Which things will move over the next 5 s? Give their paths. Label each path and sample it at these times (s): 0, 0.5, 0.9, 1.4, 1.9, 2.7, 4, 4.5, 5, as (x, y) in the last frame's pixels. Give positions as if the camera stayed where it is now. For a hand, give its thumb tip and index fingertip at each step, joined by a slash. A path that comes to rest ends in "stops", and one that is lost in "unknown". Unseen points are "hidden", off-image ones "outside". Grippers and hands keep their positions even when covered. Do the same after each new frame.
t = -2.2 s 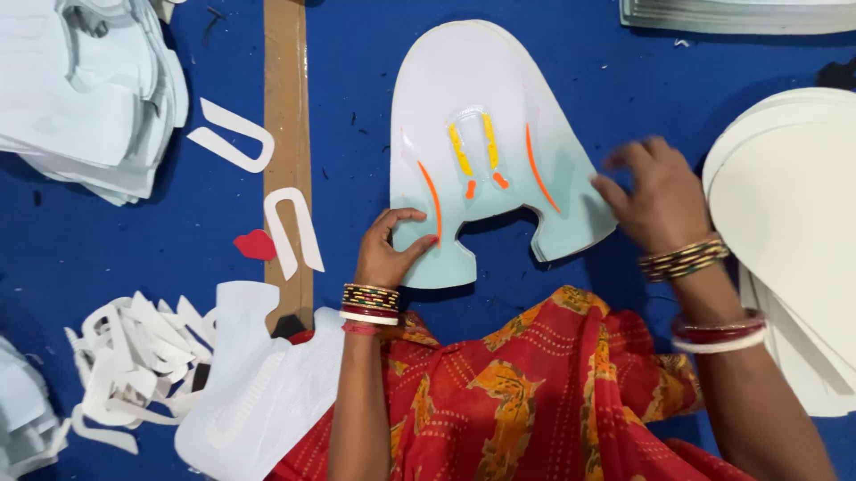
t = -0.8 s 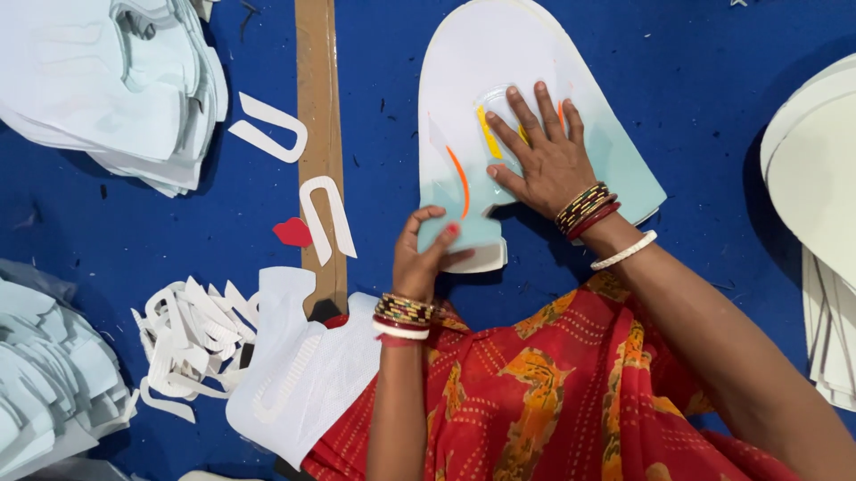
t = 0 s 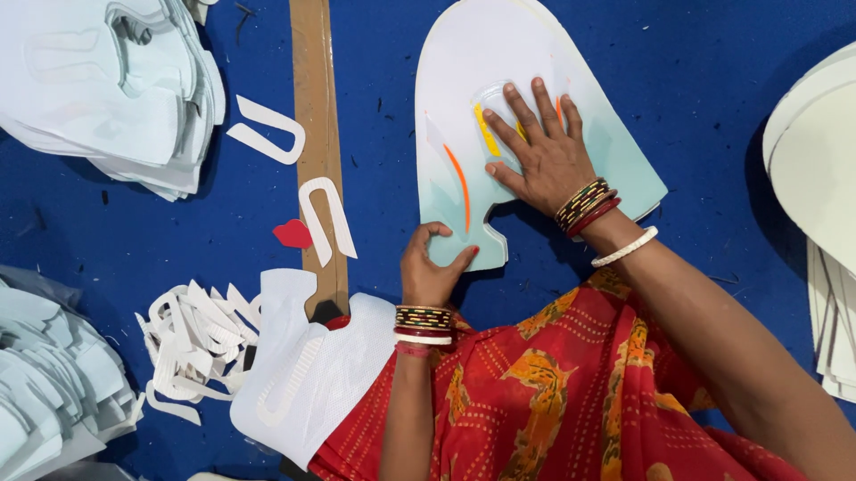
white and mint printed shoe upper: (516, 127) (510, 110) (510, 110) (510, 110) (510, 110) (510, 110) hidden hidden hidden
cream shoe-shaped lining sheet: (819, 167) (819, 167) (819, 167) (819, 167) (819, 167) outside (524, 112) (487, 192) (487, 192)
white and mint printed shoe upper: (302, 371) (302, 371) (302, 371) (302, 371) (302, 371) (302, 371) (302, 371) (302, 371) (319, 356)
left hand: (475, 248)/(447, 235) (473, 197)/(466, 172) (520, 169)/(473, 123) (527, 192)/(473, 140) (521, 187)/(472, 132) (595, 220)/(577, 156) (498, 210)/(406, 169) (283, 417)/(261, 436) (300, 443)/(295, 435)
right hand: (487, 169)/(489, 113) (489, 161)/(487, 107) (574, 88)/(616, 32) (442, 78)/(423, 41) (569, 68)/(611, 21) outside unknown

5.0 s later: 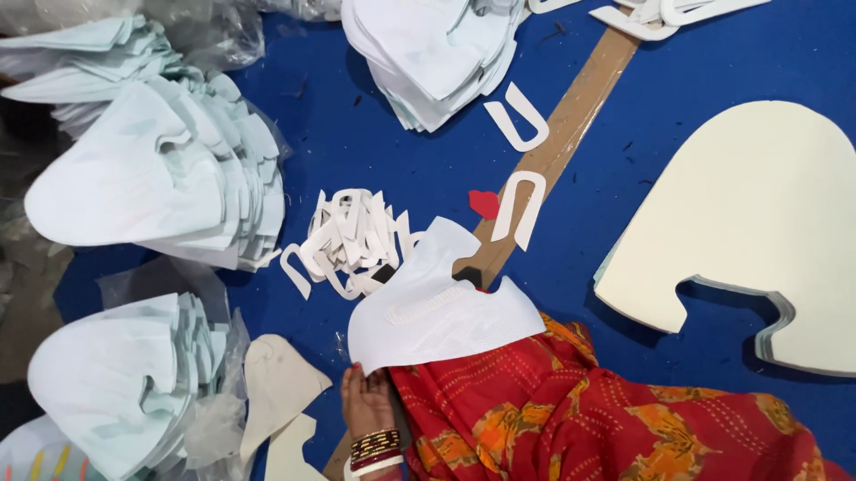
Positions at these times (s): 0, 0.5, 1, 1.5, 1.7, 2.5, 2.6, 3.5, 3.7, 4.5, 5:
white and mint printed shoe upper: (431, 310) (499, 365) (733, 248) (764, 290) (770, 245) (736, 224) (737, 223) (740, 225) (747, 223) (751, 228) (752, 229)
left hand: (356, 373)/(349, 366) (497, 384)/(388, 322) (606, 287)/(569, 224) (704, 309)/(705, 210) (689, 316)/(701, 271) (673, 250)/(656, 216) (675, 251)/(656, 217) (679, 253)/(654, 211) (670, 279)/(658, 216) (664, 296)/(661, 264) (662, 293)/(659, 267)
right hand: (751, 471)/(734, 417) (572, 376)/(570, 310) outside outside outside (825, 254)/(849, 229) (824, 252)/(849, 228) (821, 265)/outside (826, 320)/outside (804, 311)/(848, 280) (751, 262)/(773, 220)

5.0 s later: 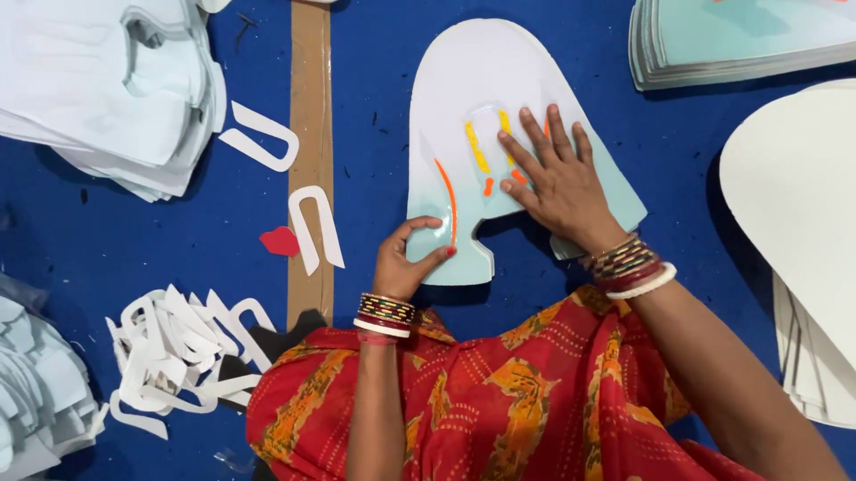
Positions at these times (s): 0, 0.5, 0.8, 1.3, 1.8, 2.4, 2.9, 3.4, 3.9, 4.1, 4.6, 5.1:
cream shoe-shaped lining sheet: (796, 200) (796, 200) (796, 200) (796, 200) (796, 200) (796, 200) outside (781, 165) (508, 176) (512, 172) (497, 161) (499, 151)
left hand: (454, 250)/(442, 225) (458, 253)/(441, 227) (454, 238)/(431, 225) (507, 194)/(455, 144) (512, 196)/(458, 147) (505, 208)/(460, 157) (511, 199)/(467, 150) (493, 247)/(454, 186) (434, 272)/(416, 237) (444, 272)/(424, 240) (442, 277)/(417, 245) (494, 237)/(414, 185)
right hand: (503, 185)/(502, 136) (501, 186)/(500, 136) (503, 185)/(501, 134) (505, 166)/(498, 115) (428, 66)/(431, 19) (515, 153)/(550, 96) (809, 323)/outside outside (553, 118)/(580, 84) outside (540, 193)/(588, 88) (561, 217)/(592, 100)

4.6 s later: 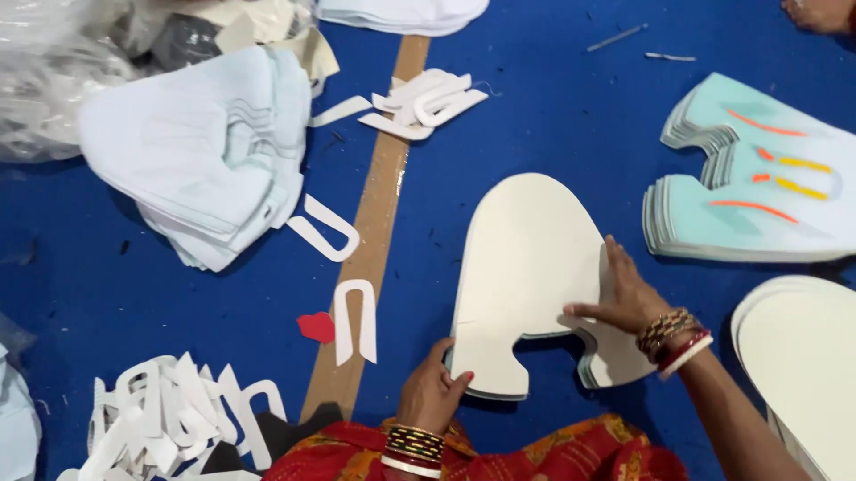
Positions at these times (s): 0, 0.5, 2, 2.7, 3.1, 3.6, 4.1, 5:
cream shoe-shaped lining sheet: (538, 278) (543, 270) (522, 293) stops
bunch of pale blue shoe uppers: (401, 13) (401, 13) (401, 13) (401, 13) (401, 13) (318, 193) (318, 329) (295, 334)
left hand: (472, 376)/(449, 340) (527, 345)/(467, 283) (423, 355)/(412, 339) (418, 348)/(406, 331) (404, 346)/(380, 322) (299, 383)/(320, 326) (229, 434)/(250, 391) (276, 412)/(299, 388)
right hand: (568, 313)/(611, 237) (583, 337)/(617, 247) (515, 281)/(547, 225) (476, 230)/(498, 172) (455, 180)/(530, 73) (362, 333)/(349, 328) (362, 423)/(328, 376) (275, 434)/(275, 407)

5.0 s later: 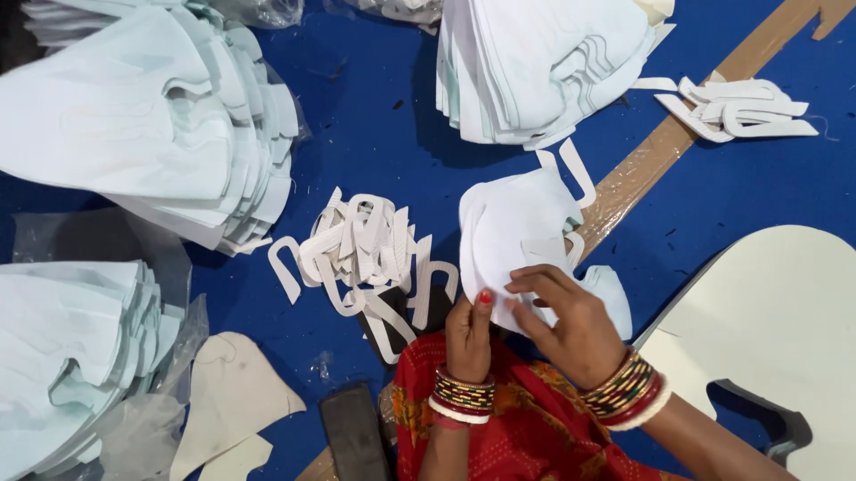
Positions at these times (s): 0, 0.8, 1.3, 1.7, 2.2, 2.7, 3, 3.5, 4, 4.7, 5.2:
bunch of pale blue shoe uppers: (524, 247) (519, 244) (458, 300) (433, 293) stops
white and mint printed shoe upper: (528, 261) (519, 277) (660, 116) outside outside (722, 341) (748, 346) (807, 328) (783, 321) (777, 321) (790, 320)
left hand: (482, 295)/(499, 291) (488, 294)/(462, 263) (401, 381)/(391, 354) unknown
right hand: (507, 308)/(512, 289) (538, 279)/(531, 280) (784, 11)/(784, 14) outside outside (789, 433)/(698, 377) (764, 432)/(708, 397) outside (851, 403)/outside (844, 399)/(854, 391) (819, 431)/outside

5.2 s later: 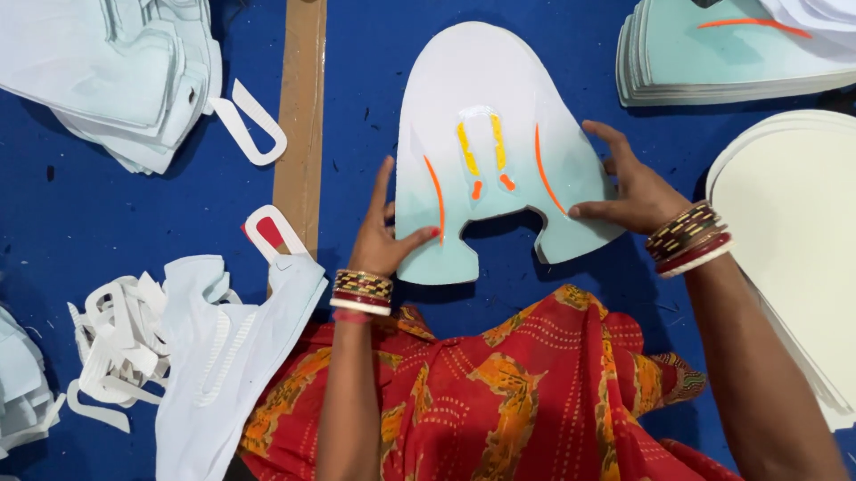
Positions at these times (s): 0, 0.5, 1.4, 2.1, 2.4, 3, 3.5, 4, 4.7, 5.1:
white and mint printed shoe upper: (488, 147) (490, 150) (502, 164) (502, 164) (502, 164) (502, 164) (502, 164) (502, 164) hidden hidden
cream shoe-shaped lining sheet: (792, 220) (792, 220) (792, 220) (792, 220) (792, 220) (792, 220) outside outside (500, 164) (509, 161)
left hand: (439, 232)/(388, 160) (438, 252)/(427, 226) (432, 240)/(410, 217) (510, 227)/(437, 168) (516, 224)/(436, 169) (499, 223)/(428, 163) (483, 222)/(427, 173) (575, 313)/(549, 237) (460, 230)/(398, 187) (408, 271)/(338, 238)
right hand: (569, 218)/(589, 125) (573, 222)/(575, 184) (582, 201)/(602, 179) (454, 209)/(438, 163) (449, 62)/(462, 21) (658, 224)/(689, 187) (757, 304)/(803, 277) outside (584, 179)/(599, 160) (588, 177)/(604, 154)

